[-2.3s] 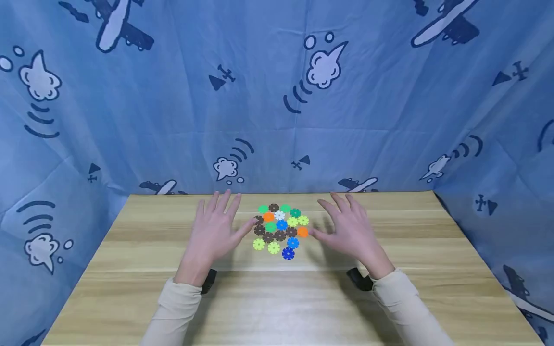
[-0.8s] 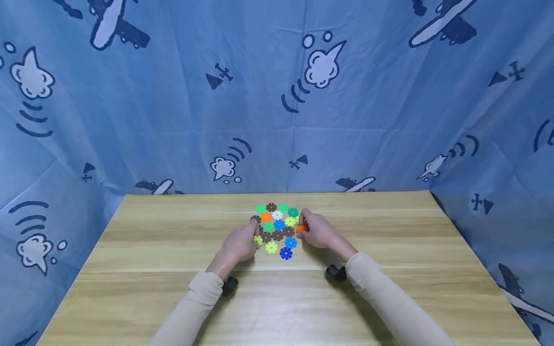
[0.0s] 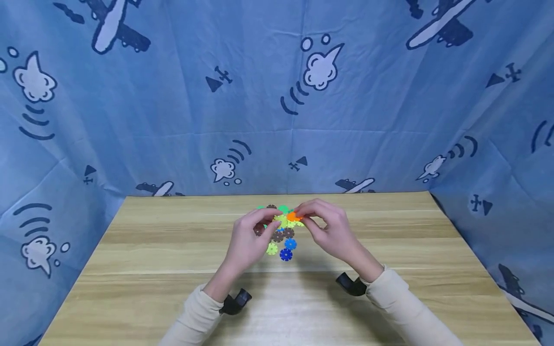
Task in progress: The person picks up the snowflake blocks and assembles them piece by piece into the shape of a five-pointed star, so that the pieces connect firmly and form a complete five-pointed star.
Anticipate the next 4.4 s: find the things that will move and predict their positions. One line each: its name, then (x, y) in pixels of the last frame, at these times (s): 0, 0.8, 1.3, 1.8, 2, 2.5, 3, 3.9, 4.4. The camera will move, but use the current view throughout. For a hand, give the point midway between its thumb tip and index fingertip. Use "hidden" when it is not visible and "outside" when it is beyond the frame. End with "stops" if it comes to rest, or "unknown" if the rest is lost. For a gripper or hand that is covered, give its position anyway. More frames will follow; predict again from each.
yellow-green snowflake block: (281, 221) (282, 224) (281, 229) (280, 231) (280, 230) (278, 228) (272, 224) (269, 221) (272, 218)
orange snowflake block: (293, 217) (292, 223) (291, 229) (289, 231) (290, 230) (287, 222) (277, 217) (273, 214) (279, 212)
yellow-green snowflake block: (299, 223) (299, 223) (299, 223) (299, 223) (299, 223) (299, 223) (299, 223) (301, 219) (300, 206)
right hand: (306, 217) (305, 222) (303, 226) (301, 229) (301, 228) (300, 217) (312, 209) (311, 222) (312, 207)

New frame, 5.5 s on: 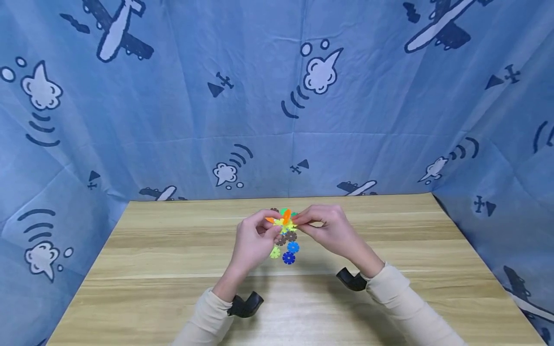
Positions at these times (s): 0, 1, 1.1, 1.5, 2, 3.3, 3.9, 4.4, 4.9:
yellow-green snowflake block: (282, 225) (284, 221) (285, 222) (294, 221) (380, 189) (397, 217) stops
orange snowflake block: (287, 217) (291, 218) (292, 219) (303, 217) (392, 191) (408, 220) stops
yellow-green snowflake block: (292, 226) (297, 223) (298, 223) (306, 223) (386, 194) (399, 220) (399, 222) stops
brown snowflake block: hidden hidden hidden hidden (262, 236) (259, 234) (250, 215) (262, 212) (265, 210)
left hand: (290, 224) (291, 218) (292, 218) (293, 216) (272, 218) (271, 236) (267, 217) (274, 210) (276, 210)
right hand: (303, 225) (305, 219) (306, 220) (317, 222) (396, 197) (414, 223) (398, 203) (336, 211) (303, 246)

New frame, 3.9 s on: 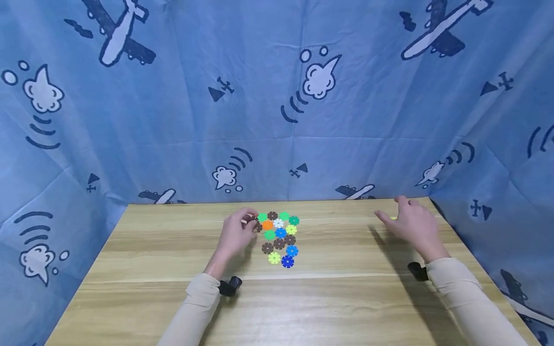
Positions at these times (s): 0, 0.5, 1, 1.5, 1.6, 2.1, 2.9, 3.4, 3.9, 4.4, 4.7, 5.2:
brown snowflake block: (249, 218) (262, 215) (265, 213) (271, 215) (270, 216) (271, 218) (278, 221) (282, 225) (278, 233) (281, 231) (280, 231) (271, 221)
light blue snowflake block: (292, 251) (292, 251) (291, 249) (292, 248) (293, 248) (294, 237) (291, 217) (290, 222) (285, 231) (287, 233) (288, 227) (275, 217)
left hand: (266, 220) (273, 213) (275, 213) (280, 215) (280, 215) (280, 218) (287, 217) (292, 222) (286, 230) (290, 228) (289, 227) (280, 224)
right hand: (396, 207) (334, 214) (302, 249) (302, 251) (301, 251) (301, 238) (307, 218) (304, 224) (302, 231) (299, 233) (300, 225) (307, 224)

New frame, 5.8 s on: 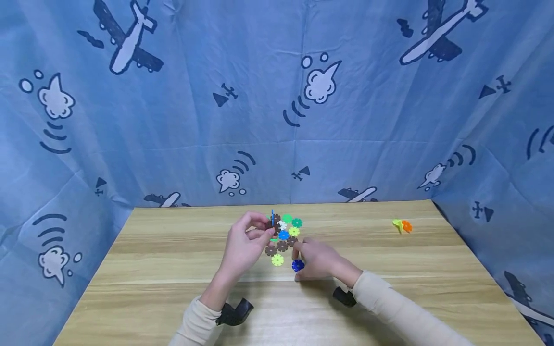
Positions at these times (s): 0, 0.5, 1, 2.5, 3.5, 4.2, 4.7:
brown snowflake block: (270, 225) (271, 226) (271, 226) (284, 232) (279, 233) (288, 229) (335, 214)
light blue snowflake block: (273, 218) (274, 220) (274, 219) (289, 225) (285, 228) (295, 221) (344, 212)
dark blue snowflake block: (298, 265) (297, 263) (297, 227) (293, 234) (288, 236) (298, 229) (346, 218)
left hand: (282, 228) (283, 229) (283, 229) (293, 234) (291, 234) (297, 223) (285, 229)
right hand: (305, 270) (306, 266) (309, 228) (307, 232) (302, 237) (311, 230) (358, 220)

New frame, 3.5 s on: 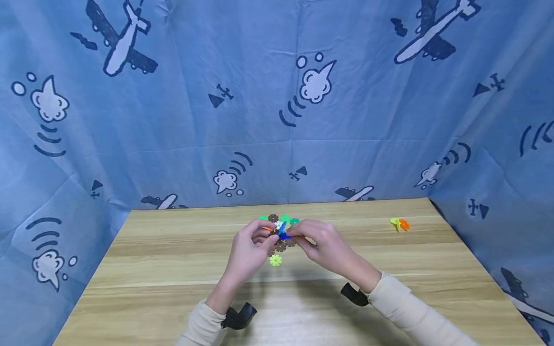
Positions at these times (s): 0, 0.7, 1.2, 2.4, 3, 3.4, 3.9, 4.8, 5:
brown snowflake block: (276, 234) (284, 229) (332, 214) (381, 235) stops
light blue snowflake block: (282, 228) (291, 221) (341, 212) (391, 233) stops
dark blue snowflake block: (285, 236) (294, 229) (342, 218) (392, 237) stops
brown snowflake block: (268, 251) (268, 251) (268, 251) (268, 248) (262, 246) (258, 236) (259, 225) (263, 226) (264, 226)
left hand: (288, 234) (293, 223) (282, 229) (278, 249) (270, 247) (267, 234) (268, 225) (273, 226) (273, 226)
right hand: (299, 237) (308, 230) (355, 219) (406, 243) (400, 229) (378, 220) (324, 215) (303, 222) (306, 223)

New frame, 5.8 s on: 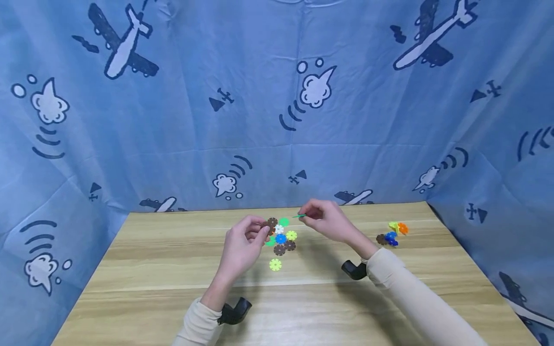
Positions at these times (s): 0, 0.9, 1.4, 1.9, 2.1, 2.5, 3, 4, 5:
brown snowflake block: (267, 228) (281, 233) (279, 237) (277, 243) (275, 242) (274, 236) (256, 232) (238, 229) (258, 233)
teal snowflake block: (299, 216) (292, 229) (288, 236) (284, 241) (283, 241) (282, 236) (262, 225) (241, 219) (260, 222)
yellow-green snowflake block: (291, 235) (291, 235) (291, 235) (291, 235) (291, 235) (291, 235) (291, 235) (291, 234) (282, 216)
left hand: (278, 227) (291, 233) (290, 238) (287, 242) (288, 242) (286, 237) (265, 229) (247, 227) (265, 230)
right hand: (309, 219) (304, 228) (301, 234) (298, 238) (297, 240) (298, 231) (303, 206) (301, 234) (297, 218)

